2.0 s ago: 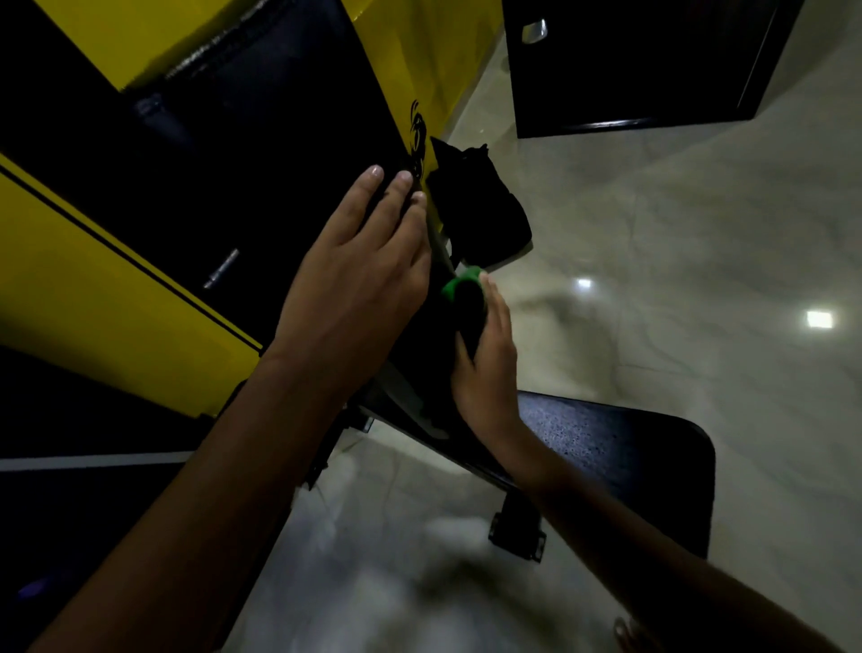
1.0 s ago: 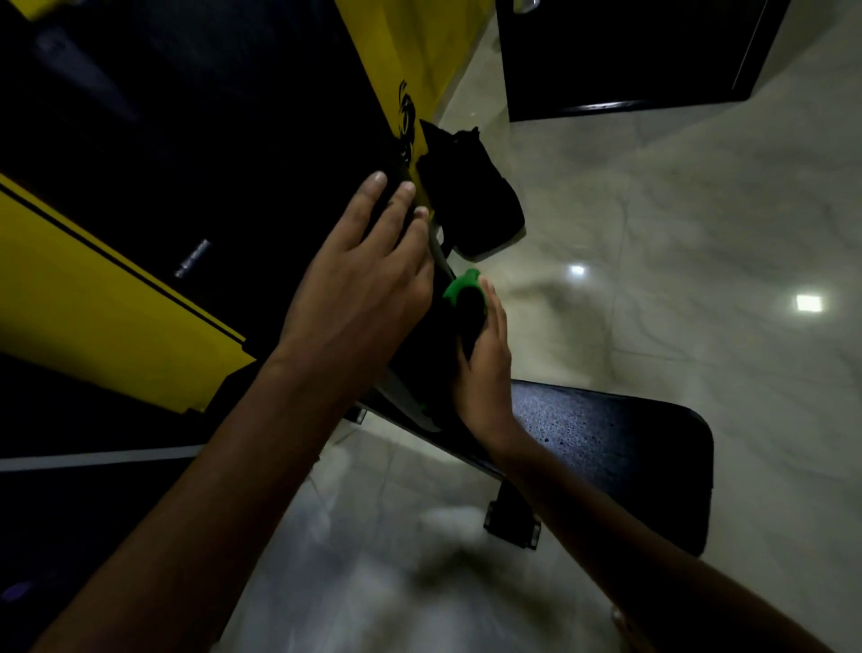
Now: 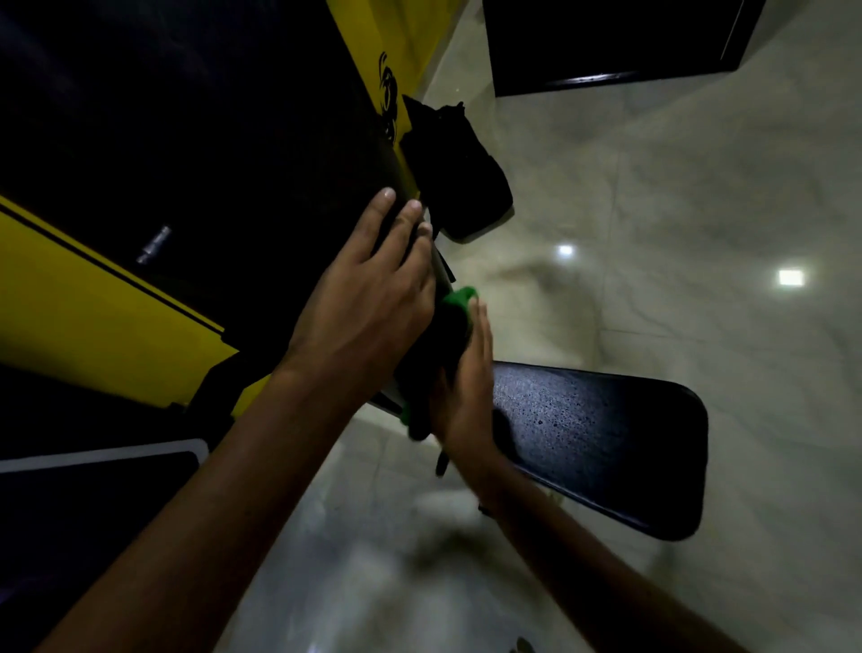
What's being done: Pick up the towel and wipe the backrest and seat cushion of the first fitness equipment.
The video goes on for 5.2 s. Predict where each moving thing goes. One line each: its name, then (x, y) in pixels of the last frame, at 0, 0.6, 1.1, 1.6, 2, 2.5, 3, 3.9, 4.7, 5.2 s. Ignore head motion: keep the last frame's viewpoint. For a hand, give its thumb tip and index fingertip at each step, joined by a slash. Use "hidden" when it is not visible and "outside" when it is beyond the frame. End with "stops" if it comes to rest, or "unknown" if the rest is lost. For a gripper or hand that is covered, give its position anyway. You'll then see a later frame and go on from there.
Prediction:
green and black towel: (442, 343) (454, 347) (455, 363) (457, 372) (455, 374) (501, 375) (538, 382) (500, 381) (513, 354) (556, 356)
left hand: (420, 291)/(443, 225) (434, 308)/(445, 242) (427, 303)/(445, 236) (446, 314)/(449, 262) (452, 320)/(447, 271) (456, 327)/(446, 281) (510, 412)/(478, 383) (525, 433)/(487, 429) (526, 397)/(487, 393) (538, 389)/(492, 378)
right hand: (428, 369)/(458, 318) (446, 350)/(476, 309) (445, 369)/(473, 328) (445, 377)/(485, 324) (455, 383)/(486, 327) (511, 378)/(499, 334) (562, 409)/(523, 383) (517, 377)/(472, 380) (512, 347)/(490, 344) (551, 353)/(528, 349)

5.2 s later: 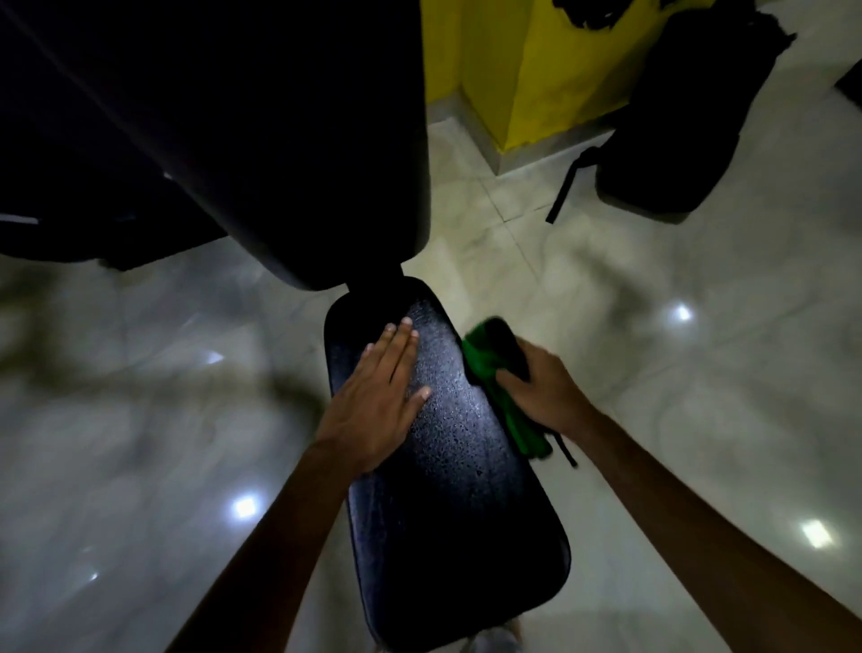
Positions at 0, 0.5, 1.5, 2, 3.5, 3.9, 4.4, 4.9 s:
green and black towel: (501, 380) (523, 420) (586, 542) (566, 609) outside outside (361, 635) (334, 547)
left hand: (432, 386)/(414, 326) (436, 414)/(440, 362) (458, 459)/(487, 413) (455, 505)/(504, 481) (471, 581)/(520, 604) (457, 587)/(498, 625) (451, 594)/(495, 622) (440, 572)/(485, 616)
right hand: (500, 371)/(487, 343) (520, 415)/(513, 380) (582, 532)/(575, 501) (583, 597)/(602, 564) outside outside outside (337, 563)/(340, 581)

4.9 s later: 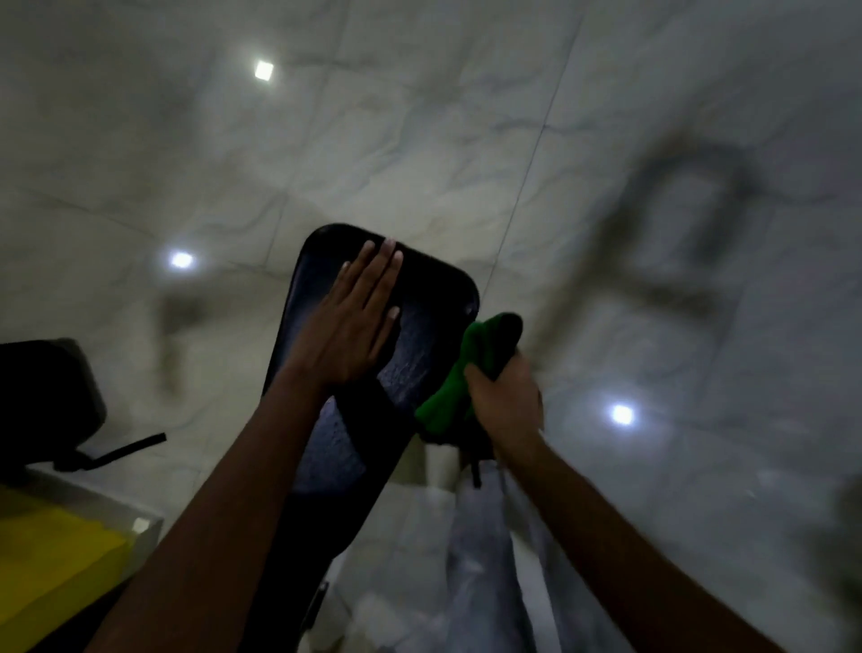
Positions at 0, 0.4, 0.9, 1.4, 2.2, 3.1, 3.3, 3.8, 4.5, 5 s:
green and black towel: (466, 377) (442, 432) (430, 481) (474, 287) (244, 236) (328, 472) (424, 464) (405, 469) (293, 519) (270, 480)
left hand: (396, 303)/(393, 253) (394, 314)/(394, 260) (396, 314)/(395, 262) (383, 325)/(363, 283) (367, 335)/(332, 346) (377, 308)/(344, 350) (371, 312)/(358, 367) (372, 331)/(374, 381) (366, 344)/(375, 386) (376, 331)/(376, 383)
right hand: (468, 366)/(482, 351) (450, 417)/(461, 399) (438, 456)/(442, 430) (470, 273)/(470, 244) (209, 266)/(199, 268) (298, 429)/(344, 494) (423, 458)/(468, 474) (401, 471)/(437, 474) (284, 477)/(329, 541) (258, 452)/(287, 524)

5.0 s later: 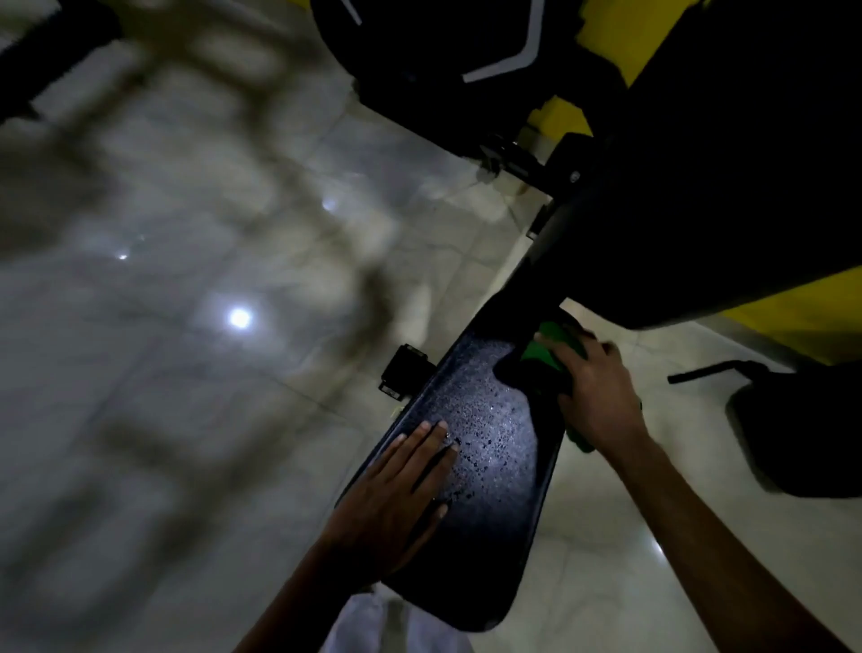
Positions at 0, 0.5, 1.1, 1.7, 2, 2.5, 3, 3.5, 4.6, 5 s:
green and black towel: (555, 366) (536, 444) (545, 359) (528, 349) (508, 401) (469, 408) (454, 412) (442, 427) (471, 583) (537, 475)
left hand: (442, 502)/(449, 445) (442, 503)/(451, 445) (422, 504)/(438, 449) (416, 495)/(436, 458) (438, 349)/(458, 344) (523, 350)/(562, 350) (517, 357)/(555, 354) (506, 372)/(542, 366) (482, 416)/(517, 400) (482, 417)/(516, 401)
right hand: (566, 391)/(541, 328) (536, 478)/(523, 394) (543, 375)/(521, 312) (524, 391)/(528, 320) (497, 446)/(504, 363) (451, 396)/(459, 366) (434, 397)/(446, 368) (419, 425)/(427, 390) (436, 598)/(457, 519) (524, 499)/(546, 429)

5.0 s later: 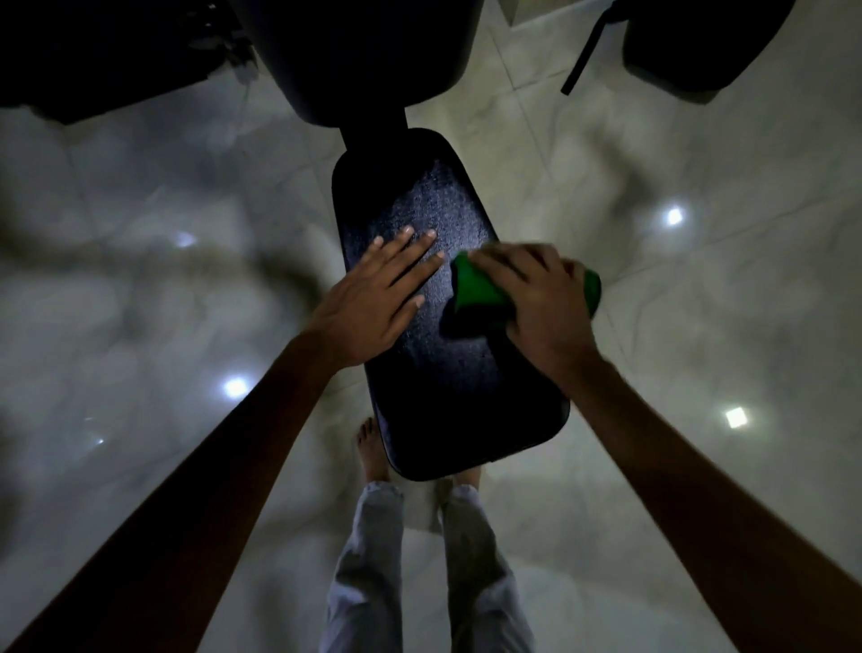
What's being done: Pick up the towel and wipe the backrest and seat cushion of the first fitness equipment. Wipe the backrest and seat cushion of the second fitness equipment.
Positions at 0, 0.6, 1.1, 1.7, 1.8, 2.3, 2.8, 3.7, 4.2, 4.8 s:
green and black towel: (501, 289) (548, 386) (552, 290) hidden hidden hidden hidden hidden hidden hidden
left hand: (420, 292)/(434, 251) (421, 325)/(421, 291) (294, 362)/(274, 238) unknown
right hand: (509, 315)/(474, 249) (558, 405)/(507, 347) (546, 236)/(473, 102) unknown

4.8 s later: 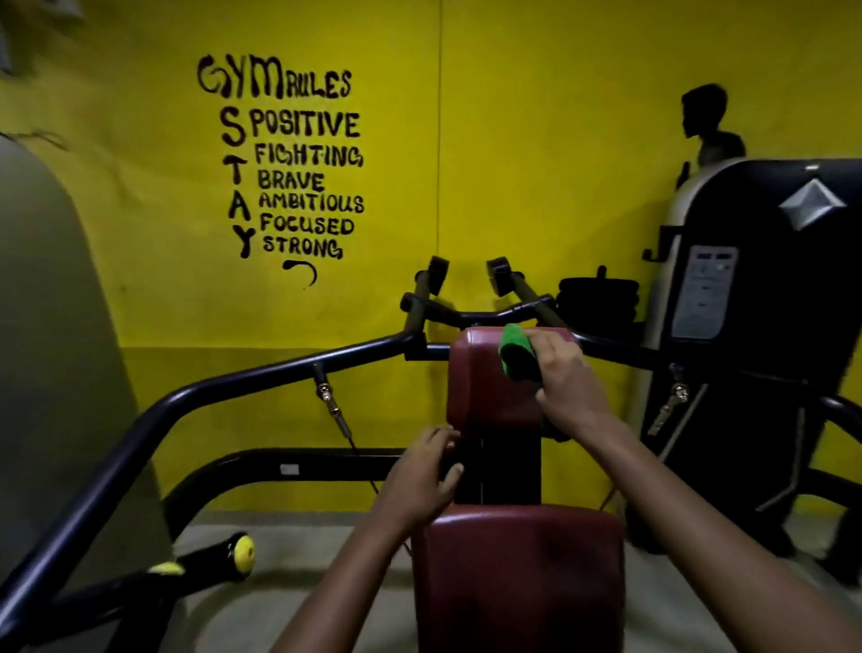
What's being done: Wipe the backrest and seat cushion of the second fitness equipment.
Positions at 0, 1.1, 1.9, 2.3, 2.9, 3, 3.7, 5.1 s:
green and black towel: (523, 361) (543, 340) (556, 359) (544, 384) (518, 369) (511, 380) (540, 406) (593, 409)
left hand: (464, 456)/(462, 423) (478, 378)/(463, 340) (475, 352)/(482, 324) (472, 353)/(483, 325) (459, 359)/(482, 324) (449, 360)/(482, 325) (493, 361)/(492, 328) (531, 377)/(533, 337)
right hand: (548, 382)/(526, 332) (557, 351)/(528, 321) (570, 385)/(548, 338) (535, 394)/(524, 357) (497, 378)/(489, 350) (490, 389)/(480, 364) (551, 403)/(537, 369) (598, 418)/(608, 397)

